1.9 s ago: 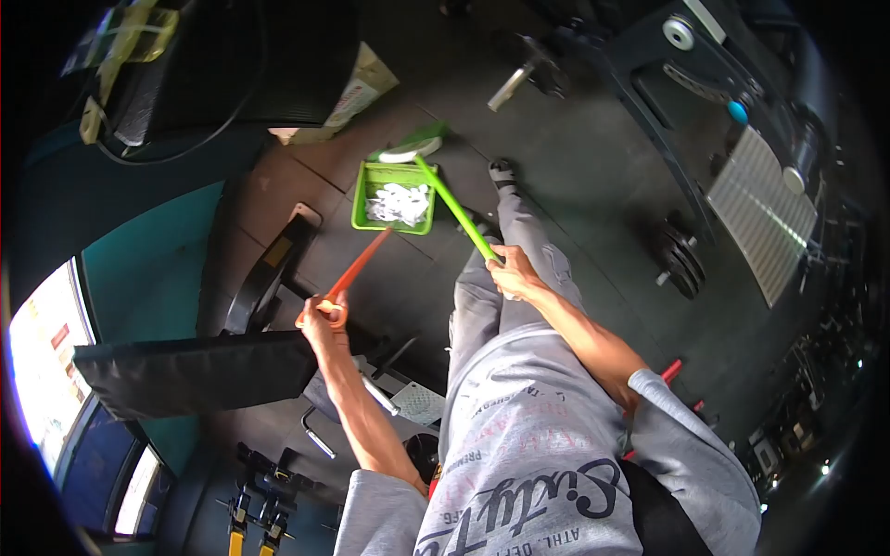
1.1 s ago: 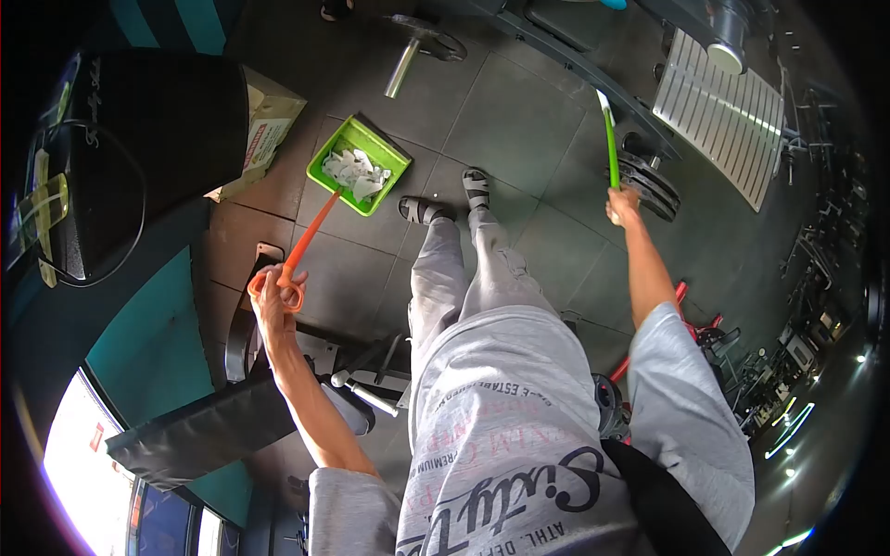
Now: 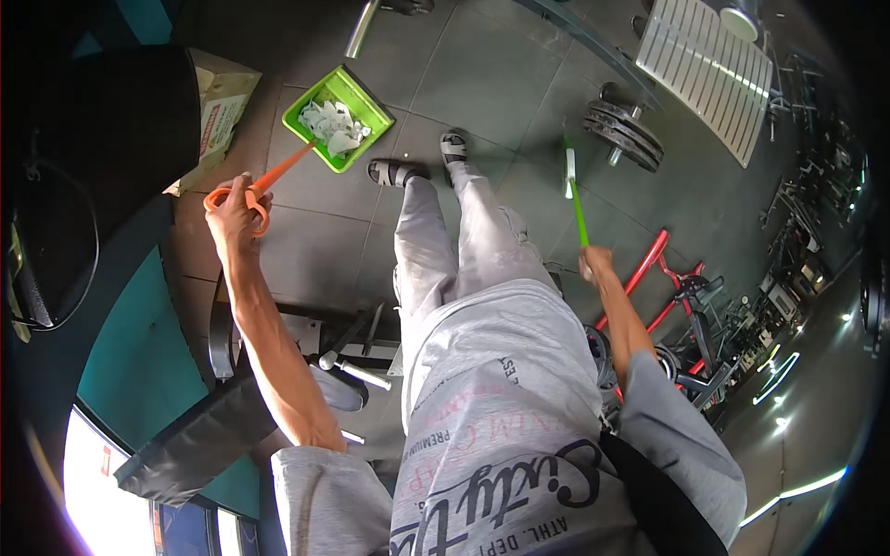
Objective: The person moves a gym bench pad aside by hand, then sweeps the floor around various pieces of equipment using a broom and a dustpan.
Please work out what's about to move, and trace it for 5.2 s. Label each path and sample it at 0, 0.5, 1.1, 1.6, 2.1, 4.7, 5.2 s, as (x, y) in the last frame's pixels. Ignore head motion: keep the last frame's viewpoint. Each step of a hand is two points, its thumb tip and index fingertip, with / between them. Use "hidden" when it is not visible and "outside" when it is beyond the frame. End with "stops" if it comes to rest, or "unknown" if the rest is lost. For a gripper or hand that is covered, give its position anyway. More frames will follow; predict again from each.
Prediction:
green dustpan with long orange handle: (334, 126) (317, 126) (309, 137) (277, 155) (269, 193) (266, 273) (275, 287)
green broom: (577, 202) (410, 152) (535, 51) (428, 163) (478, 149) hidden hidden
left hand: (246, 175)/(247, 182) (265, 164)/(261, 173) (234, 202)/(238, 207) (214, 183)/(221, 193) (223, 219)/(232, 222) (375, 314)/(377, 311) (386, 316)/(388, 313)
right hand: (582, 246)/(581, 249) (478, 244)/(475, 237) (551, 118)/(552, 113) (541, 246)/(537, 221) (585, 253)/(581, 233) unknown

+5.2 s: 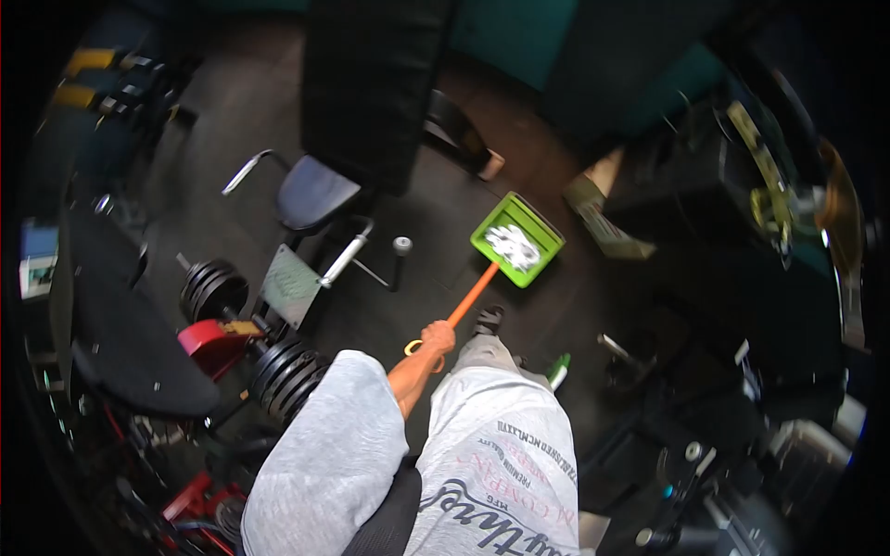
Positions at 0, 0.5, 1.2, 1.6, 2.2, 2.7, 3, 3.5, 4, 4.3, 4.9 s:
green dustpan with long orange handle: (512, 247) (507, 269) (536, 304) (522, 352) (507, 378) (564, 367) (613, 356) (640, 313) (627, 275) (615, 269) (572, 288)
green broom: hidden (559, 362) (595, 392) (598, 420) (567, 458) (593, 458) (632, 435) (675, 388) (684, 355) (675, 350) (658, 374)
left hand: (447, 334)/(442, 333) (447, 346)/(444, 339) (445, 394)/(439, 399) (439, 420)/(432, 423) (431, 427)/(427, 430) (473, 418)/(465, 420) (517, 391)/(510, 391) (569, 304)/(562, 299) (524, 289)/(519, 282) (504, 320)/(499, 310) (475, 380)/(466, 374)

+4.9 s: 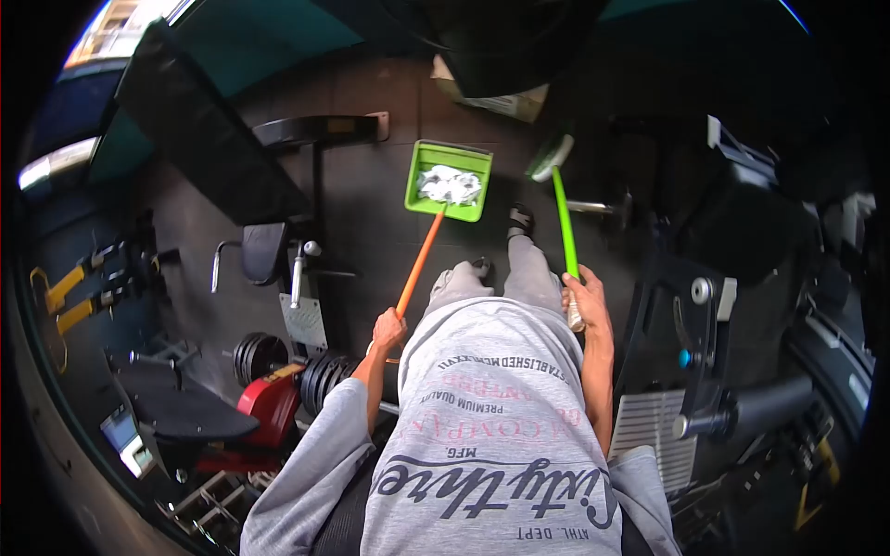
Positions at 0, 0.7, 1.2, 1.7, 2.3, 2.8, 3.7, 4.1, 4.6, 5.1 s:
green dustpan with long orange handle: (446, 189) (461, 253) (500, 332) (539, 378) (526, 405) (516, 401) (516, 475) (535, 493) (568, 506) (593, 510)
green broom: (563, 217) (540, 381) (561, 444) (604, 426) (536, 450) (521, 504) (544, 537) (568, 537) (586, 533) (621, 515)
left hand: (401, 320)/(393, 318) (394, 344)/(388, 342) (432, 395)/(430, 399) (460, 428)/(455, 422) (477, 405)/(474, 402) (444, 419)/(437, 415) (465, 492)/(460, 492) (486, 513)/(482, 513) (522, 526)/(523, 522) (567, 522)/(566, 520)
right hand: (563, 275)/(572, 265) (509, 429)/(523, 416) (532, 479)/(540, 471) (558, 444)/(575, 441) (508, 482)/(518, 470) (487, 530)/(496, 523) (516, 544)/(519, 542) (539, 548)/(543, 546) (558, 549)/(562, 546) (601, 525)/(603, 523)

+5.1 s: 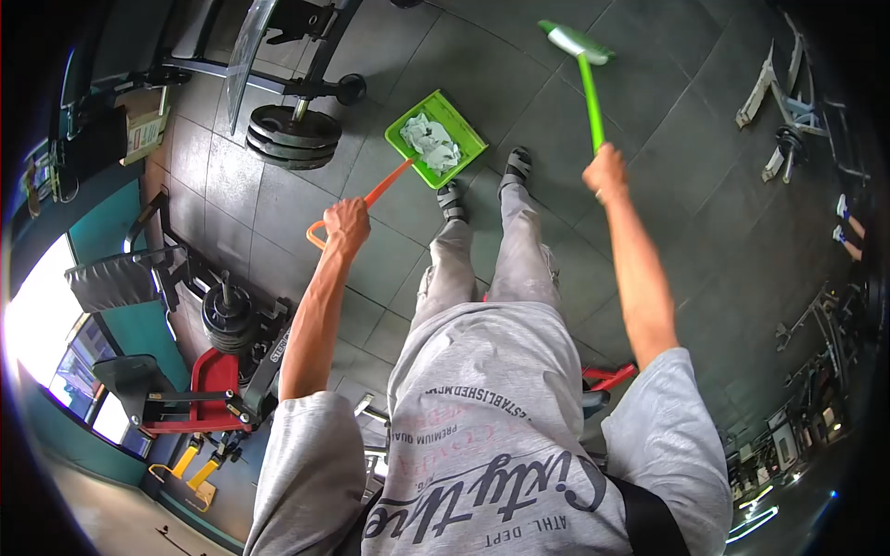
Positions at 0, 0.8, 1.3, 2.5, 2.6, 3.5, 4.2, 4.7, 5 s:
green dustpan with long orange handle: (431, 145) (421, 160) (377, 135) (360, 124) (358, 140) (358, 135) (476, 4) hidden hidden
green broom: (590, 92) (547, 120) (499, 40) outside (425, 62) (497, 119) (639, 40) (722, 62) outside
left hand: (357, 218)/(357, 216) (374, 199)/(374, 196) (329, 212)/(331, 208) (317, 224)/(323, 215) (319, 226)/(323, 217) (328, 197)/(328, 197) (426, 90)/(420, 90) outside unknown
right hand: (599, 162)/(602, 154) (555, 198)/(563, 192) (552, 128)/(552, 117) (479, 44)/(490, 33) (470, 135)/(473, 114) (533, 186)/(537, 180) (676, 134)/(677, 127) (728, 97)/(727, 99) (733, 7)/(731, 12)

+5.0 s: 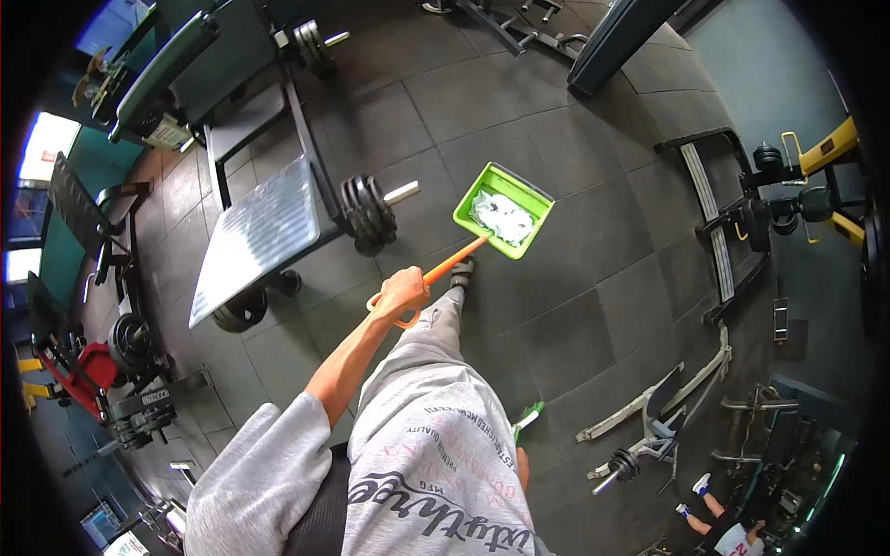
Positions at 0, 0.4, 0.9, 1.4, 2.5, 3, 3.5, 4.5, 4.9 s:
green dustpan with long orange handle: (501, 218) (510, 117) (477, 44) (434, 10) (414, 17) (407, 19) (397, 21) (379, 18) (380, 17)
green broom: (524, 423) (570, 337) (619, 185) (569, 80) (500, 47) (483, 40) (457, 39) (406, 24) (412, 2)
left hand: (425, 289)/(414, 285) (441, 173)/(431, 176) (431, 87)/(424, 97) (391, 42)/(389, 51) (353, 11)/(350, 14) (350, 8)/(349, 12) (340, 15)/(340, 19) (323, 21)/(323, 25) (325, 21)/(326, 23)
right hand: (514, 451)/(512, 451) (555, 349)/(550, 352) (597, 192)/(598, 195) (543, 87)/(544, 89) (460, 55)/(472, 63) (450, 47)/(461, 54) (418, 56)/(436, 53) (393, 43)/(404, 37) (410, 20)/(417, 21)

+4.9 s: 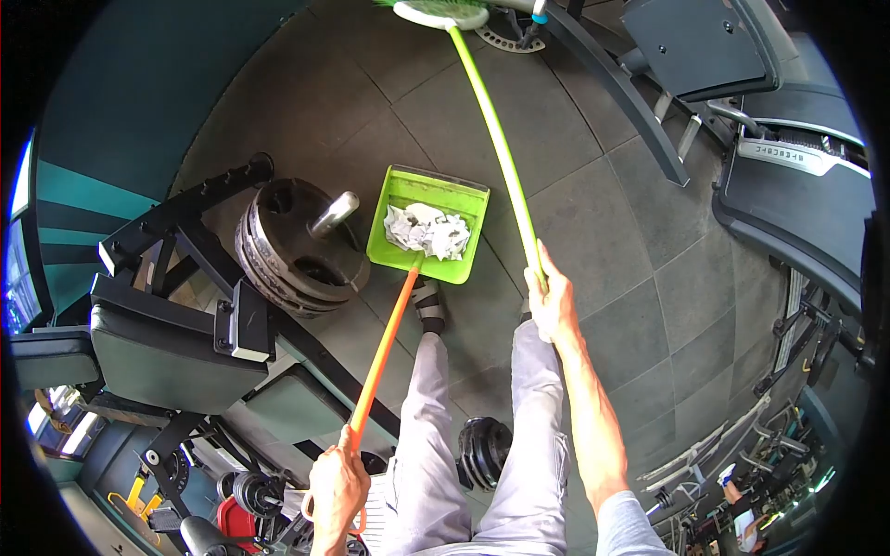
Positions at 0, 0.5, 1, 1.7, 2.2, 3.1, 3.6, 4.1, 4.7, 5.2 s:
green dustpan with long orange handle: (426, 234) (436, 233) (441, 233) (430, 237) (404, 246) (405, 249) (406, 246) (446, 239) (497, 246) (555, 204)
green broom: (494, 129) (513, 152) (550, 239) (564, 175) (510, 242) (492, 231) (487, 214) (532, 152) (641, 282) (715, 314)
left hand: (352, 459)/(345, 433) (359, 454)/(347, 428) (364, 455)/(354, 428) (360, 461)/(348, 434) (354, 461)/(338, 439) (353, 459)/(342, 437) (359, 459)/(345, 436) (370, 461)/(357, 431) (396, 460)/(386, 437) (379, 409)/(380, 387)
right hand: (531, 272)/(541, 248) (546, 313)/(555, 286) (565, 400)/(578, 376) (495, 239)/(524, 235) (506, 405)/(521, 378) (493, 414)/(511, 387) (515, 382)/(529, 354) (587, 240)/(589, 224) (634, 406)/(643, 391) (677, 388)/(673, 385)

